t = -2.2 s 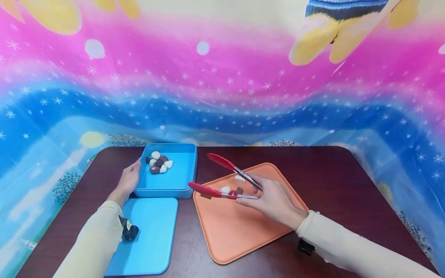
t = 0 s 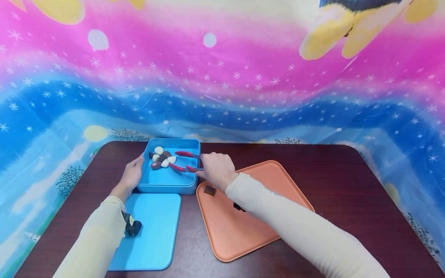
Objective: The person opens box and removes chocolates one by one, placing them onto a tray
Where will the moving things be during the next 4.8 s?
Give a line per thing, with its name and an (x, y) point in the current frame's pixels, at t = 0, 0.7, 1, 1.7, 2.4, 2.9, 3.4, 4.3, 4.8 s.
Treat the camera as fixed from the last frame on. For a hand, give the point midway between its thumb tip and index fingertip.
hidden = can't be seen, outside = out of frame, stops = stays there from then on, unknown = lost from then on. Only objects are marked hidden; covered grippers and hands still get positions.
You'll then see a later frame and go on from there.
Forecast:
red-tipped metal tongs: (191, 162) (189, 163) (189, 165) (197, 166) (211, 167) (229, 175) (244, 183) (253, 199) (251, 207)
white heart-shaped chocolate: (172, 159) (172, 159) (171, 159) (175, 157) (186, 156) (201, 163) (214, 171) (222, 186) (221, 197)
right hand: (202, 172) (199, 172) (200, 172) (209, 172) (224, 174) (238, 183) (256, 191) (265, 206) (265, 214)

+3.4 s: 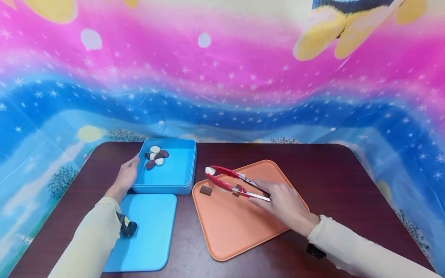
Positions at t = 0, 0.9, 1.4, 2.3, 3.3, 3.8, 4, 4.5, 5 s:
red-tipped metal tongs: (239, 182) (248, 199) (247, 207) (248, 206) (225, 187) (213, 178) (208, 175) (192, 168) (182, 168)
white heart-shaped chocolate: (210, 171) (218, 186) (216, 197) stops
right hand: (251, 191) (261, 205) (260, 213) (261, 212) (235, 193) (224, 187) (219, 185) (204, 172) (190, 170)

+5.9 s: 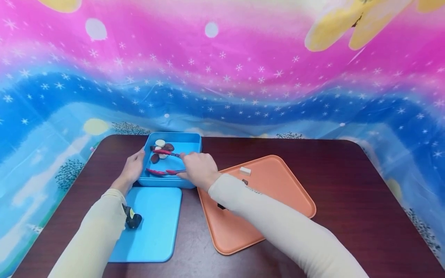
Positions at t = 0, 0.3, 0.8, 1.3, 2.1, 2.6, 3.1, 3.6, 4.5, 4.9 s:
red-tipped metal tongs: (174, 164) (170, 166) (176, 164) (176, 163) (177, 166) (181, 163) (183, 161) (194, 163) (208, 174) (219, 173)
dark oval chocolate: (155, 158) (155, 158) (155, 158) (156, 159) (157, 161) (159, 155) (158, 152) (167, 153) (178, 163) (188, 159)
right hand: (179, 166) (177, 173) (186, 173) (188, 174) (188, 171) (192, 168) (195, 168) (206, 170) (222, 182) (231, 181)

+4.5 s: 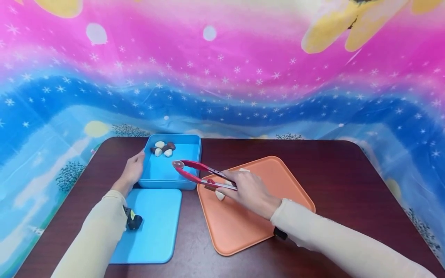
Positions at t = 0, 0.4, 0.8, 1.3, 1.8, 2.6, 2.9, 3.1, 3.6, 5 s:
red-tipped metal tongs: (207, 175) (218, 174) (230, 177) (245, 182) (263, 188) (284, 195) (288, 198) (289, 200) (289, 201) (271, 178)
dark oval chocolate: (178, 164) (188, 160) (200, 163) (212, 167) (229, 171) (252, 176) (255, 178) (256, 181) stops
right hand: (221, 183) (230, 182) (242, 183) (257, 190) (277, 196) (300, 204) (304, 205) (304, 207) (304, 208) (283, 187)

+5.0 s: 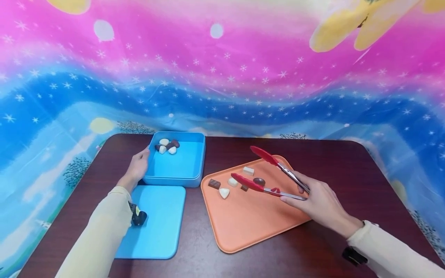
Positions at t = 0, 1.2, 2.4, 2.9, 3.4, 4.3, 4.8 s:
red-tipped metal tongs: (275, 178) (224, 163) (193, 157) (189, 154) (189, 154) (195, 156) (201, 159)
right hand: (287, 186) (235, 168) (203, 160) (199, 161) (200, 162) (206, 162) (214, 165)

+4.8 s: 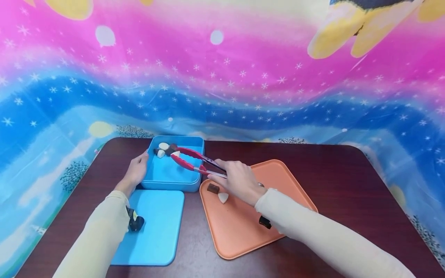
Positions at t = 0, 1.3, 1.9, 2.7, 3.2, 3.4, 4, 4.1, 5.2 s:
red-tipped metal tongs: (200, 163) (233, 178) (244, 180) (259, 194) (266, 203) (270, 207) (272, 215) (272, 215) (264, 202)
white teardrop-shaped chocolate: (176, 154) (204, 166) (215, 168) (227, 181) (234, 190) (236, 194) (238, 202) stops
right hand: (213, 169) (244, 184) (256, 190) (271, 201) (280, 211) (284, 215) (285, 223) (285, 223) (278, 210)

